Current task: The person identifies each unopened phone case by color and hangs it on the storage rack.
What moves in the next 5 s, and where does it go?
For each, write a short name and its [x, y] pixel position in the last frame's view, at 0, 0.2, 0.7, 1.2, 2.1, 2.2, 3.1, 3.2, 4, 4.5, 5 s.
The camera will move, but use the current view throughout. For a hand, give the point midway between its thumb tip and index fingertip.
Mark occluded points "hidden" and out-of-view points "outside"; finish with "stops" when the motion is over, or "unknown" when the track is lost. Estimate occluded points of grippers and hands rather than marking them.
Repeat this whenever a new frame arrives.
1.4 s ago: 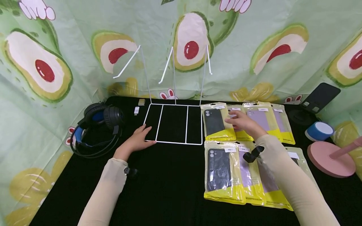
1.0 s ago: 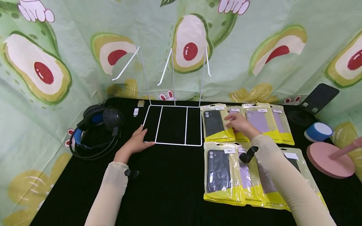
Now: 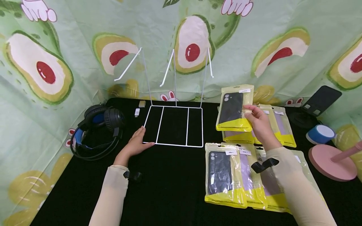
black phone case in yellow pouch: [235, 109] [248, 98] [227, 92] [171, 121] [175, 87] [176, 85] [174, 80] stops
purple phone case in yellow pouch: [236, 130] [236, 130] [236, 130] [236, 130] [236, 130] [236, 130] [236, 130] [236, 130] [234, 125] [236, 117] [243, 100]
right hand: [242, 110] [256, 102] [242, 105] [190, 126] [187, 93] [188, 92] [223, 116] [230, 117] [239, 124] [244, 115] [253, 105]

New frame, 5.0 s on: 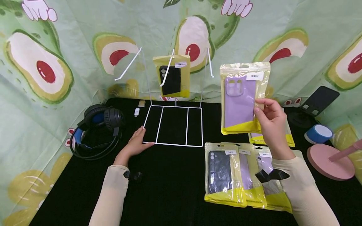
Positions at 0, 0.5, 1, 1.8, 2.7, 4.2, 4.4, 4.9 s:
purple phone case in yellow pouch: [243, 99] [222, 110] [216, 98] [208, 75] stops
purple phone case in yellow pouch: [262, 124] [262, 124] [262, 124] [262, 124] [263, 124] [265, 113] [262, 108] [232, 110]
right hand: [253, 105] [237, 115] [226, 101] [228, 99] [270, 119] [273, 116] [273, 114] [251, 120]

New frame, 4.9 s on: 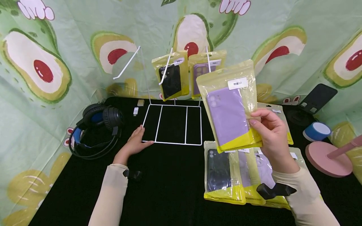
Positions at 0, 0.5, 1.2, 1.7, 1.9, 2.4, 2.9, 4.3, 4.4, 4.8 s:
purple phone case in yellow pouch: [231, 109] [213, 102] [208, 84] [207, 77] [207, 77] [207, 77] [207, 77] [207, 77] [207, 77] hidden
purple phone case in yellow pouch: [276, 119] [276, 119] [276, 119] [276, 119] [276, 119] [274, 123] [272, 123] [215, 108] [214, 106] [212, 90]
right hand: [249, 118] [230, 107] [227, 99] [252, 114] [268, 115] [279, 123] [277, 124] [228, 112] [226, 110] [222, 99]

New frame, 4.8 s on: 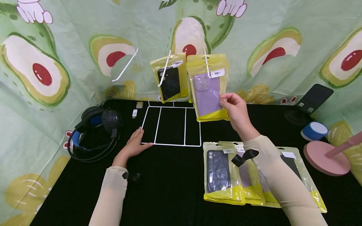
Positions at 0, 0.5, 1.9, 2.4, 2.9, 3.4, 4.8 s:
purple phone case in yellow pouch: [210, 92] [206, 86] stops
black phone case in yellow pouch: [222, 173] [222, 173] [220, 173] [216, 166] [191, 144] [170, 117] [168, 85]
right hand: [220, 100] [231, 107] [230, 161] [224, 151] [207, 133] [191, 110] [188, 97]

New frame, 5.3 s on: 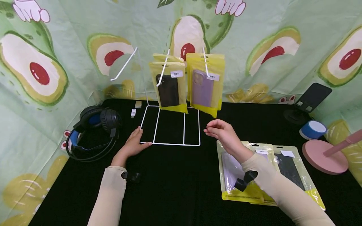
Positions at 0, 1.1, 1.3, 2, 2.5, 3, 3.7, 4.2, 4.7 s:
purple phone case in yellow pouch: [237, 172] [239, 171] [237, 172] [231, 157] [223, 125] [213, 106] [207, 94] [206, 91] [206, 91]
right hand: [207, 126] [246, 160] [244, 161] [243, 148] [242, 121] [231, 104] [224, 95] [242, 112] [262, 140]

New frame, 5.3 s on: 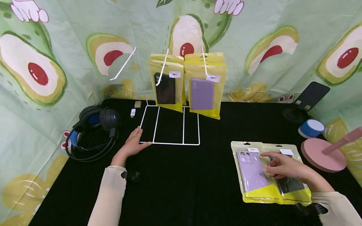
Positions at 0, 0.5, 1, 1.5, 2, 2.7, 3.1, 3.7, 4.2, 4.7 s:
purple phone case in yellow pouch: [255, 172] [252, 172] [241, 171] [217, 150] [211, 113] [204, 98] [205, 93] stops
right hand: [261, 160] [250, 160] [243, 158] [223, 139] [220, 107] [216, 101] [236, 119] [280, 144] unknown

